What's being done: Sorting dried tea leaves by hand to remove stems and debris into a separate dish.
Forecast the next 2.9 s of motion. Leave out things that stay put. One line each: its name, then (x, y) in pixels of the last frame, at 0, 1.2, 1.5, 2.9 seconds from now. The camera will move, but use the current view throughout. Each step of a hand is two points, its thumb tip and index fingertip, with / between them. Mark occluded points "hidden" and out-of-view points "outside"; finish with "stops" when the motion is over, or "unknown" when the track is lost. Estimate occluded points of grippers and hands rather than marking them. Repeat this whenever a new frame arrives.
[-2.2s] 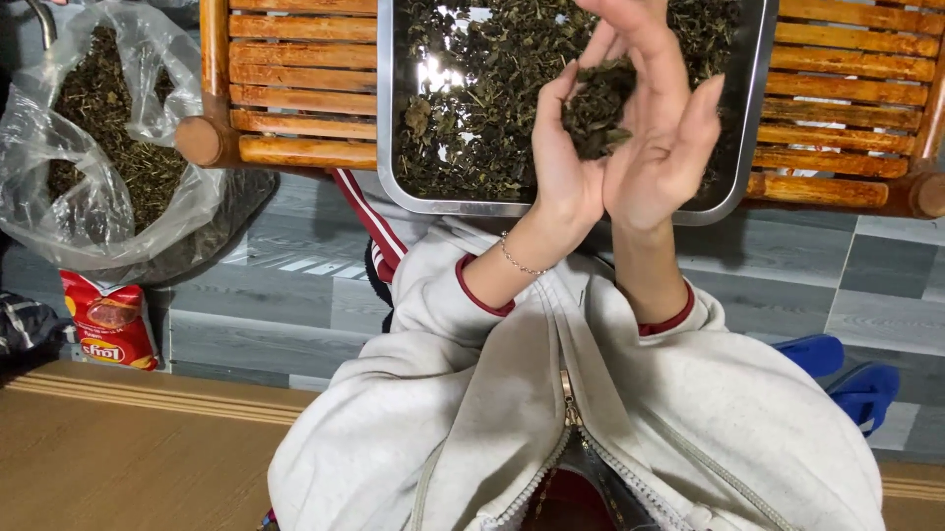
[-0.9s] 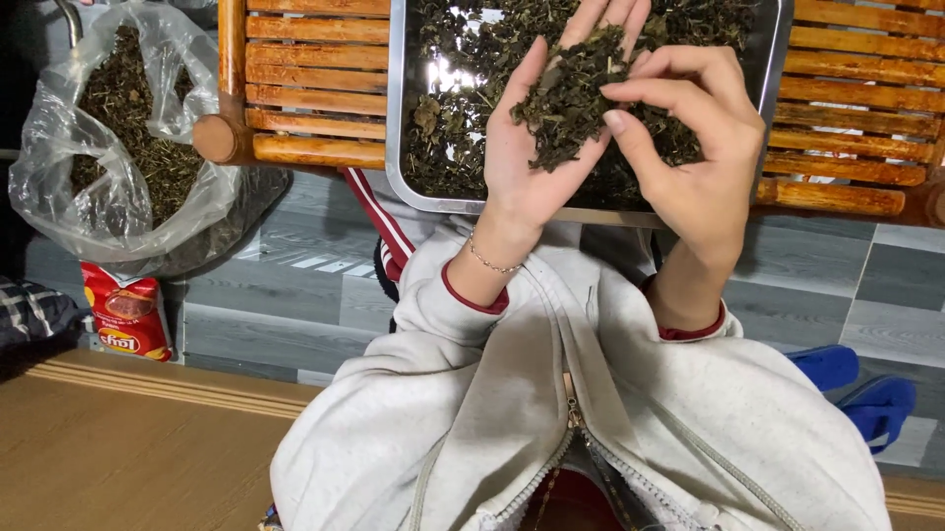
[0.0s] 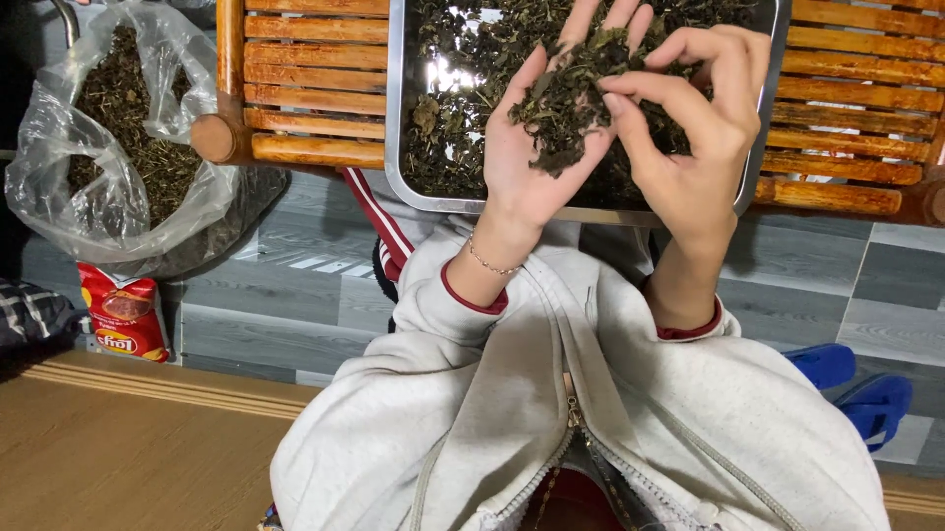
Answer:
left hand: (543, 43)/outside (524, 42)/outside (531, 44)/outside (518, 33)/outside
right hand: (617, 79)/(607, 78) (586, 116)/(600, 115) (587, 92)/(592, 87) (612, 68)/(622, 54)

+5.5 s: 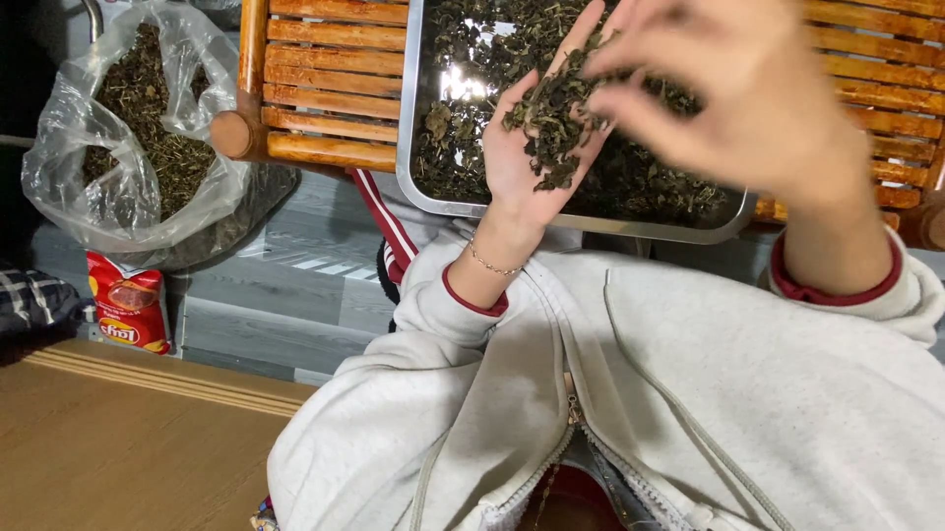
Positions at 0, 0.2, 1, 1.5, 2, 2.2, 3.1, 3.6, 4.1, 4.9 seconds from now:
handful of dried tea leaves: (558, 118) (538, 111) (525, 99) (549, 107) (563, 92) (564, 79) (573, 64) (557, 83) (538, 107) (521, 87)
left hand: (535, 70)/(589, 15) (546, 60)/(564, 20) (483, 46)/outside (512, 46)/outside (521, 46)/outside (519, 42)/outside (540, 33)/outside (531, 34)/outside (525, 54)/outside (478, 35)/outside
right hand: (566, 125)/(581, 96) (534, 159)/(544, 140) (539, 108)/(536, 89) (546, 118)/(506, 86) (571, 117)/(542, 88) (594, 120)/(553, 85) (612, 92)/(593, 70) (678, 63)/(682, 47) outside/(696, 3) (612, 82)/(605, 56)

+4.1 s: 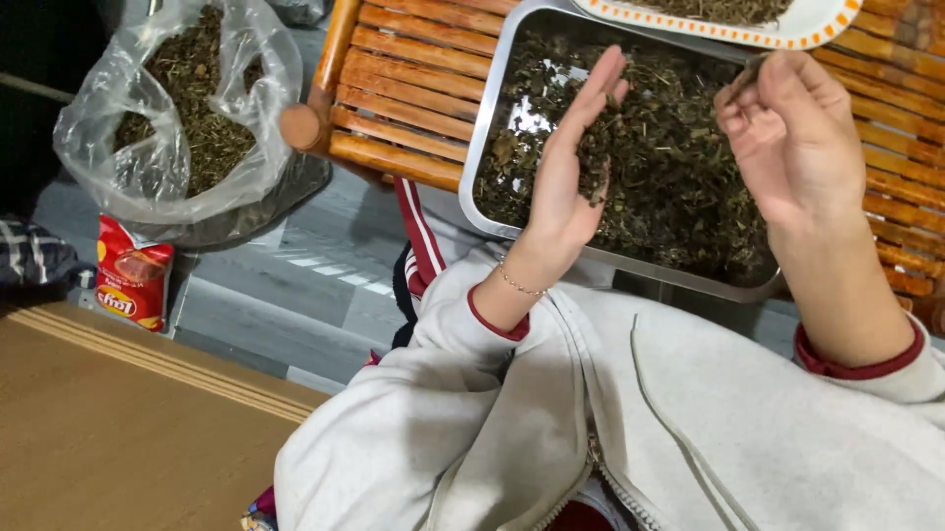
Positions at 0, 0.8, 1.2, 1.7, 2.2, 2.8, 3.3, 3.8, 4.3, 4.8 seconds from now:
handful of dried tea leaves: (601, 148) (590, 128) (596, 136) (605, 142) (604, 144) (604, 164) (608, 147) (606, 150) stops
left hand: (601, 98)/(614, 49) (563, 74)/(604, 23) (579, 81)/(624, 35) (589, 90)/(637, 48) (572, 82)/(626, 43) (575, 88)/(645, 54) (573, 85)/(632, 48) (573, 90)/(626, 49) (578, 87)/(630, 43) (580, 86)/(633, 43)
right hand: (767, 65)/(765, 80) (675, 136)/(673, 112) (623, 141)/(632, 113) unknown

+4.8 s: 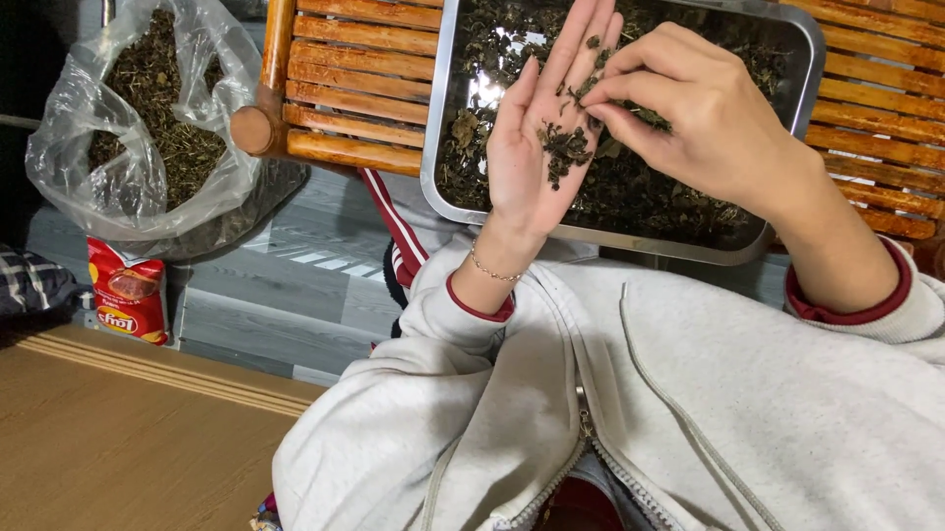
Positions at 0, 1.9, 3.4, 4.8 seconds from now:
left hand: (534, 58)/(591, 2) (588, 71)/outside (506, 62)/(558, 6) (549, 67)/(605, 25)
right hand: (590, 106)/(593, 94) (654, 29)/(648, 29) unknown

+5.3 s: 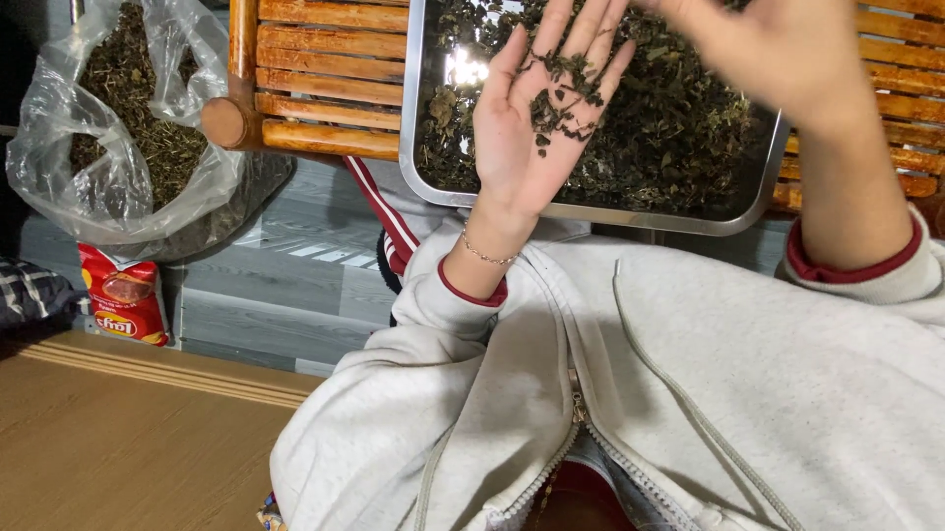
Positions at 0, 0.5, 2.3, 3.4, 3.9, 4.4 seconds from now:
left hand: (520, 33)/outside (515, 29)/outside (539, 107)/outside (555, 84)/outside (554, 39)/outside (492, 31)/outside

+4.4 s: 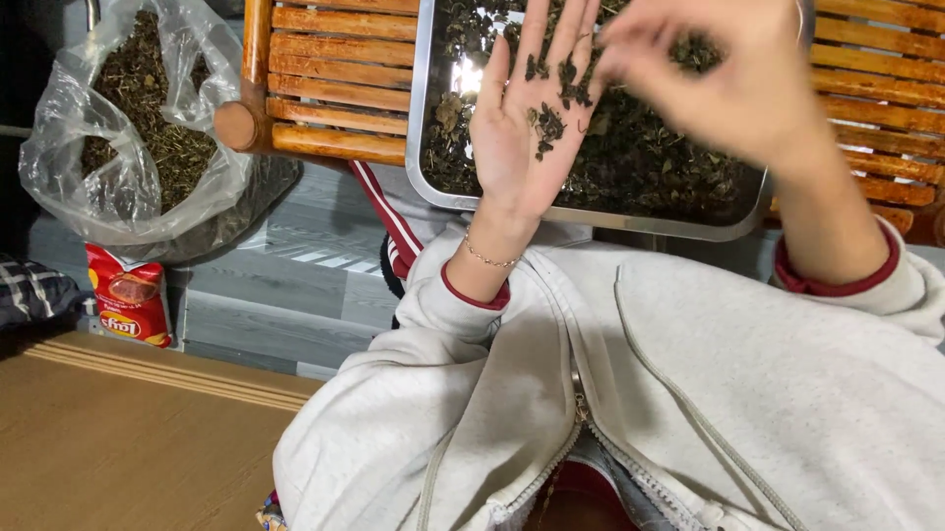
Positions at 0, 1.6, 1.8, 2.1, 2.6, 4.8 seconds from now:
left hand: (499, 41)/outside (458, 47)/outside (447, 43)/outside (446, 39)/outside stops

